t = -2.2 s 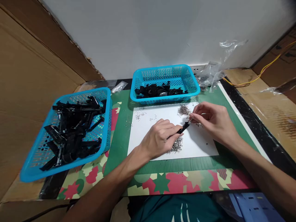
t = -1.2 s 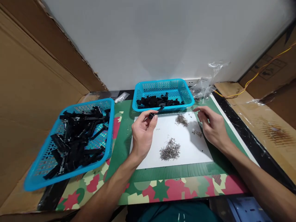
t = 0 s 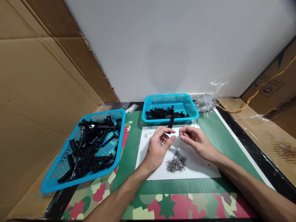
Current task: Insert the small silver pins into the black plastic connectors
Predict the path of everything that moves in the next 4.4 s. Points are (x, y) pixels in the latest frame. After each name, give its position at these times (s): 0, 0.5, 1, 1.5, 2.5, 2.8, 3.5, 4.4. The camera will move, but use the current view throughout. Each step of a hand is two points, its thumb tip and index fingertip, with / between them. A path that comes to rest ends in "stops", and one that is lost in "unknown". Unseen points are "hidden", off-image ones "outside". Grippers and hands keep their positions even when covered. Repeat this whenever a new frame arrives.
black plastic connector: (171, 123) (172, 127) (175, 127) (178, 132) (179, 134) (179, 134) (183, 134) (183, 140)
thin silver metal rod tool: (180, 142) (184, 142) (189, 141) (190, 148) (188, 153) (188, 154) (188, 149) hidden
left hand: (175, 135)/(175, 133) (175, 135)/(174, 138) (176, 136)/(180, 138) (182, 141)/(173, 132) (181, 144)/(178, 131) (181, 144)/(178, 131) (179, 137)/(182, 134) (180, 144)/(180, 139)
right hand: (180, 136)/(181, 138) (179, 137)/(177, 138) (185, 136)/(183, 138) (185, 140)/(180, 144) (183, 143)/(182, 147) (183, 144)/(181, 147) (183, 141)/(180, 141) (191, 130)/(182, 129)

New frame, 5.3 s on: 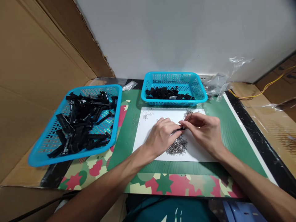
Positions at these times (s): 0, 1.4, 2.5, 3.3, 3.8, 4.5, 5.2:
black plastic connector: (179, 129) (193, 91) hidden hidden hidden hidden hidden
black plastic connector: hidden hidden hidden (96, 79) (172, 100) (172, 111) (170, 116)
thin silver metal rod tool: hidden hidden (199, 115) (184, 131) (182, 129) (187, 126) (188, 125)
left hand: (181, 131)/(181, 131) (199, 92)/(197, 91) (114, 106)/(109, 105) (89, 80)/(91, 82) (170, 103)/(167, 103) (170, 108)/(167, 109) (173, 111)/(174, 111)
right hand: (181, 121)/(185, 125) (212, 98)/(208, 99) (194, 115)/(192, 118) (184, 133)/(182, 137) (183, 132)/(181, 135) (186, 128)/(187, 132) (186, 126)/(188, 129)

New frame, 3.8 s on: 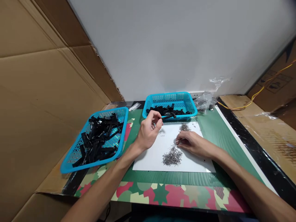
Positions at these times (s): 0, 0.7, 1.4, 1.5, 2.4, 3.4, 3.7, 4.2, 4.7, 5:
black plastic connector: (164, 117) (166, 126) (165, 130) (166, 131) (166, 136) (166, 136) (169, 140) (169, 135) (165, 135) (166, 134)
thin silver metal rod tool: (178, 141) (181, 138) (182, 137) (182, 137) (179, 135) (183, 136) stops
left hand: (162, 120)/(161, 120) (163, 124)/(163, 124) (166, 126)/(169, 126) (167, 127)/(171, 128) (176, 137)/(175, 140) (176, 137)/(175, 142) (178, 141)/(173, 149) (176, 137)/(175, 139) stops
right hand: (178, 144)/(177, 146) (180, 140)/(181, 143) (180, 138)/(183, 141) (181, 138)/(183, 142) (176, 136)/(178, 139) (177, 138)/(178, 140) (178, 137)/(178, 138) (177, 138)/(177, 140) stops

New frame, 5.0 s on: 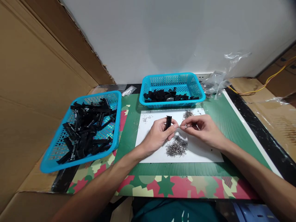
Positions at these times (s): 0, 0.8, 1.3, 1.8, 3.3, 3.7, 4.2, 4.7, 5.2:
black plastic connector: (168, 123) (175, 124) (176, 125) (176, 127) (175, 127) (178, 128) (177, 129) (175, 129) (182, 123)
thin silver metal rod tool: (189, 126) (182, 139) (181, 140) (180, 140) (182, 126) (189, 117) hidden hidden hidden
left hand: (180, 124)/(178, 127) (178, 122)/(185, 122) (179, 124)/(182, 130) (180, 125)/(185, 130) (178, 130)/(178, 125) (178, 131)/(178, 128) (178, 132)/(178, 131) (178, 130)/(179, 128) (178, 127)/(177, 123)
right hand: (182, 128)/(180, 130) (183, 132)/(181, 136) (183, 133)/(181, 137) (181, 134)/(178, 136) (186, 128)/(179, 128) (185, 121)/(184, 120) (178, 121)/(182, 122) (179, 121)/(183, 123) (194, 110)/(197, 112)

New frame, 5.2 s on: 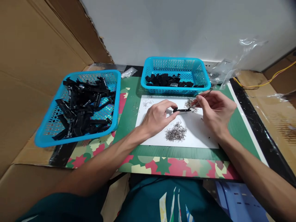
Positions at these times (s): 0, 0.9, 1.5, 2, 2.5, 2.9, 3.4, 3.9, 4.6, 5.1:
black plastic connector: (182, 110) (174, 102) (173, 102) (178, 106) (174, 107) (175, 108) (177, 110) (175, 109) (181, 101) (183, 105)
left hand: (177, 113)/(177, 110) (175, 105)/(171, 102) (173, 107)/(170, 104) (177, 108)/(178, 108) (178, 107)/(177, 112) (178, 108)/(176, 112) (178, 108)/(178, 113) (177, 107)/(176, 112) (179, 110)/(179, 100) (182, 114)/(177, 108)
right hand: (198, 96)/(199, 99) (184, 171)/(181, 170) (179, 170)/(172, 164) (189, 140)/(188, 143) (179, 110)/(179, 107) (180, 111)/(180, 109) (184, 112)/(182, 113) (185, 110)/(181, 110) (190, 111)/(185, 113) (188, 116)/(181, 118)

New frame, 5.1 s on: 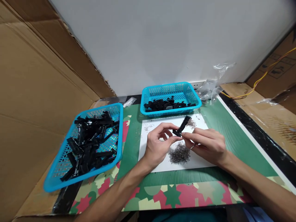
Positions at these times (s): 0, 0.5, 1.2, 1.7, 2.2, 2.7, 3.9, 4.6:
thin silver metal rod tool: (192, 147) (191, 150) hidden hidden hidden hidden (201, 153) (206, 159)
left hand: (183, 135)/(177, 129) (184, 139)/(175, 133) (185, 145)/(175, 135) (181, 139)/(175, 135) (184, 142)/(175, 134) (188, 144)/(176, 135) (188, 151)/(175, 139) (190, 155)/(176, 141)
right hand: (189, 136)/(183, 139) (187, 139)/(181, 141) (183, 139)/(183, 141) (184, 138)/(184, 139) (188, 133)/(185, 132) (181, 133)/(183, 136) (189, 141)/(182, 143) (189, 144)/(182, 145)

